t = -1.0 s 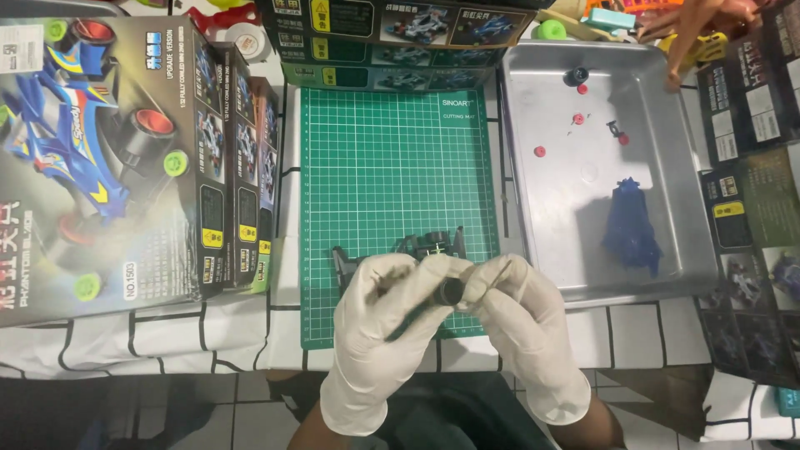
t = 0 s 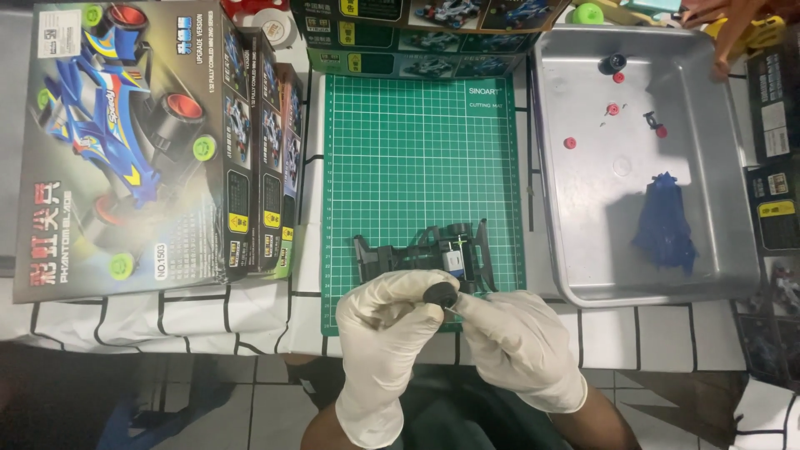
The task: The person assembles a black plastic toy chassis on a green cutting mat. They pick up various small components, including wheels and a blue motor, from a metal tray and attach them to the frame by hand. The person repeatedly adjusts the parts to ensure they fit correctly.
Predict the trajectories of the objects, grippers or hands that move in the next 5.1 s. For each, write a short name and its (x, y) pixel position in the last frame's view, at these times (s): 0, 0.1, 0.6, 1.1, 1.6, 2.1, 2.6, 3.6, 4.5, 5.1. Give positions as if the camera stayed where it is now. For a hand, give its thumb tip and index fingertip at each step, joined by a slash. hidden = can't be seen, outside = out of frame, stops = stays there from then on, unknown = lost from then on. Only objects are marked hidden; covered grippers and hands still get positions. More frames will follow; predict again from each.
black toy car chassis: (422, 259) (422, 259) (422, 259) (422, 259) (419, 288) (421, 296) (421, 297) (458, 284) (455, 254) (420, 277)
black wheel with metal axle: (440, 296) (439, 296) (460, 320) (467, 312) (509, 270) (476, 285) (524, 264) (525, 260) (495, 263) hidden
left hand: (442, 310)/(438, 286) (447, 312)/(434, 285) (458, 323)/(446, 309) (402, 317)/(395, 289) (416, 301)/(387, 293) (411, 307)/(399, 311) (445, 292)/(349, 244) (475, 287)/(457, 271) (488, 290)/(409, 217) (475, 304)/(428, 232)
right hand: (473, 311)/(462, 290) (473, 311)/(462, 293) (475, 327)/(484, 346) (455, 327)/(454, 313) (487, 288)/(509, 256) (458, 275)/(478, 288) (510, 265)/(515, 261) (526, 269)/(521, 255) (511, 307)/(498, 281) (633, 85)/(629, 63)

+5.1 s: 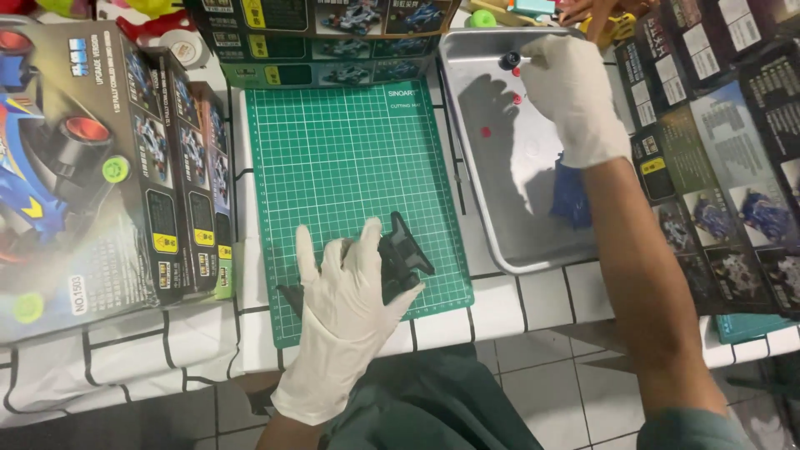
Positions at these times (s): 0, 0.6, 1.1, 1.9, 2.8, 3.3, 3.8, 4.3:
black toy car chassis: (369, 269) (358, 274) (372, 278) (368, 277) (366, 271) (372, 283) (337, 227) (439, 273)
black wheel with metal axle: hidden hidden (409, 313) (406, 309) (403, 291) (417, 299) (374, 205) (430, 229)
black wheel: (509, 60) (459, 149) (410, 238) (403, 245) (385, 239) (355, 212) (323, 183) hidden
blue toy car body shell: (571, 196) (571, 196) (571, 196) (571, 196) (571, 196) (571, 196) (571, 196) (596, 174)
left hand: (425, 287)/(370, 223) (410, 301)/(356, 242) (405, 305)/(385, 258) (400, 301)/(384, 256) (385, 338)/(328, 238) (355, 321)/(323, 251) (392, 296)/(266, 228) (401, 282)/(383, 222)
right hand: (528, 74)/(522, 56) (530, 50)/(524, 44) (420, 238)/(408, 230) (414, 251)/(406, 244) (404, 299)/(375, 224) (408, 296)/(384, 231) (509, 219)/(522, 155) (596, 212)/(612, 173)

